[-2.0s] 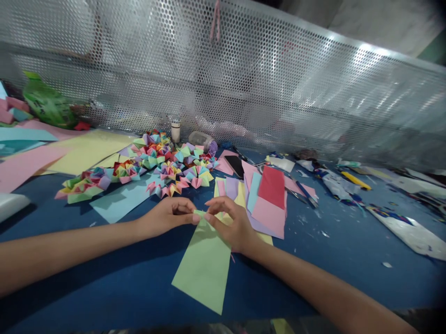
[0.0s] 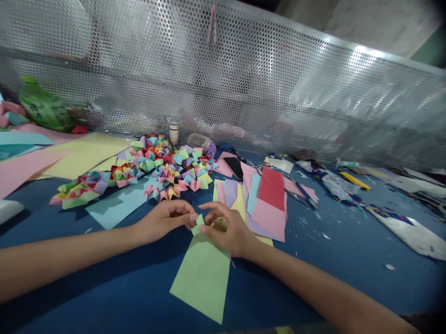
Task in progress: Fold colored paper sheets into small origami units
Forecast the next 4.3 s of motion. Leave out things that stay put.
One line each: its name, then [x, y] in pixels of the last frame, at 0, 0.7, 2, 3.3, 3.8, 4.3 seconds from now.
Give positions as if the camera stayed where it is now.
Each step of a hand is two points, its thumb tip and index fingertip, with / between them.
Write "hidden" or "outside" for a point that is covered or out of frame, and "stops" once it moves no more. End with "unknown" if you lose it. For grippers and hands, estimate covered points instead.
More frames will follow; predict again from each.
light green paper sheet: [203, 273] [203, 273] [203, 273] [199, 211] stops
left hand: [199, 217]/[196, 221] [199, 227]/[198, 215] [200, 224]/[196, 217] [195, 216]/[197, 192] [192, 224]/[206, 204] [194, 237]/[215, 223]
right hand: [202, 229]/[199, 209] [204, 225]/[203, 214] [233, 272]/[206, 224] [234, 191]/[230, 180] [254, 266]/[246, 237] [253, 178]/[251, 167]

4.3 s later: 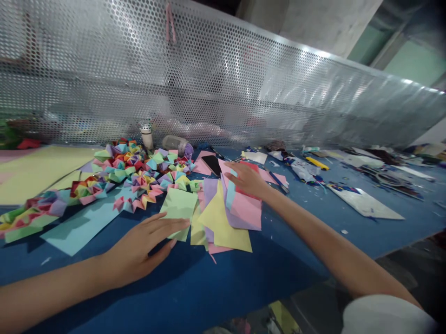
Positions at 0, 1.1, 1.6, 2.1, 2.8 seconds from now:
red paper sheet: [251, 170] [251, 170] [256, 186] [259, 199] [246, 246]
left hand: [171, 241]/[191, 223] [181, 262]/[201, 258] [249, 210]/[245, 207] [247, 208]/[248, 214] [222, 291]/[234, 276]

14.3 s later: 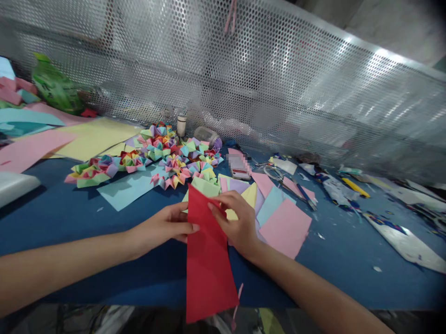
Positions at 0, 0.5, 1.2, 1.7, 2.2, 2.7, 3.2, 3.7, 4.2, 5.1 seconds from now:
red paper sheet: [208, 257] [196, 266] [171, 280] [170, 280] [174, 274] [174, 276] [174, 277] [169, 276] [178, 267] [191, 258]
smartphone: [238, 165] [238, 165] [238, 165] [238, 165] [235, 162] [243, 149] [245, 150] [236, 160] [239, 163] [239, 163]
left hand: [204, 225]/[206, 208] [207, 225]/[207, 217] [205, 244]/[182, 250] [207, 250]/[183, 257] [209, 249]/[183, 256] [206, 251]/[184, 258] [206, 251]/[183, 256] [205, 243]/[183, 248] [210, 224]/[187, 235] [208, 213]/[194, 232]
right hand: [215, 206]/[210, 200] [198, 238]/[193, 203] [196, 227]/[203, 239] [226, 182]/[230, 177] [231, 172]/[246, 159] [242, 165]/[257, 144] [239, 168]/[259, 145] [232, 168]/[248, 160] [198, 211]/[202, 203] [209, 206]/[216, 195]

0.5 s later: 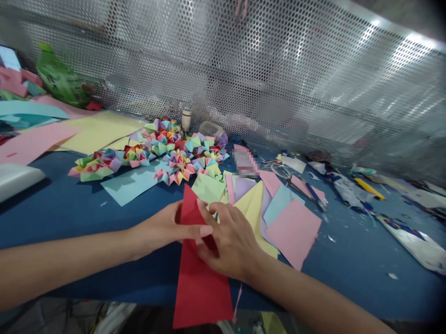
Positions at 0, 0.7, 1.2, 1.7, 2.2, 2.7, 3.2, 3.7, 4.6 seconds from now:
red paper sheet: [201, 269] [174, 283] [173, 283] [177, 276] [177, 278] [177, 278] [171, 277] [182, 268] [195, 259]
smartphone: [245, 162] [245, 162] [245, 162] [241, 159] [251, 145] [253, 146] [243, 156] [247, 160] [247, 160]
left hand: [213, 226]/[212, 216] [211, 246]/[185, 250] [212, 252]/[187, 258] [214, 252]/[187, 257] [211, 253]/[187, 258] [211, 252]/[186, 256] [210, 244]/[186, 248] [216, 225]/[191, 234] [213, 212]/[198, 231]
right hand: [202, 238]/[198, 202] [201, 227]/[208, 239] [233, 181]/[237, 174] [237, 169]/[253, 156] [249, 163]/[266, 140] [246, 165]/[268, 141] [237, 165]/[255, 157] [203, 211]/[207, 202] [215, 205]/[221, 194]

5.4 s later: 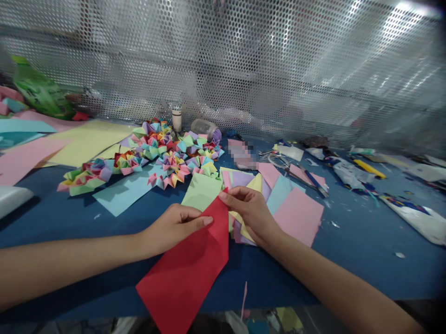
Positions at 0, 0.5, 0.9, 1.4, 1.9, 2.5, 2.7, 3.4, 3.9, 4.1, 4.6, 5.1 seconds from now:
red paper sheet: [190, 263] [187, 267] [196, 245] [201, 216] [206, 213] [206, 220] [208, 240] [216, 262] [223, 250] [224, 244] [229, 236] [218, 208]
left hand: [212, 218]/[188, 233] [213, 221]/[188, 234] [204, 201]/[204, 216] [201, 182]/[203, 195] [201, 182]/[205, 186] [205, 188]/[203, 199] [210, 199]/[205, 211] [208, 192]/[199, 202] [208, 192]/[204, 200] [204, 187]/[203, 193] [202, 184]/[203, 196] [206, 190]/[206, 187]
right hand: [220, 197]/[224, 197] [228, 188]/[231, 201] [213, 202]/[218, 211] [214, 186]/[216, 192] [219, 183]/[217, 187] [216, 185]/[220, 193] [215, 187]/[225, 200] [206, 205]/[210, 213] [210, 199]/[208, 207] [212, 194]/[210, 203] [214, 192]/[218, 201] [223, 182]/[221, 184]

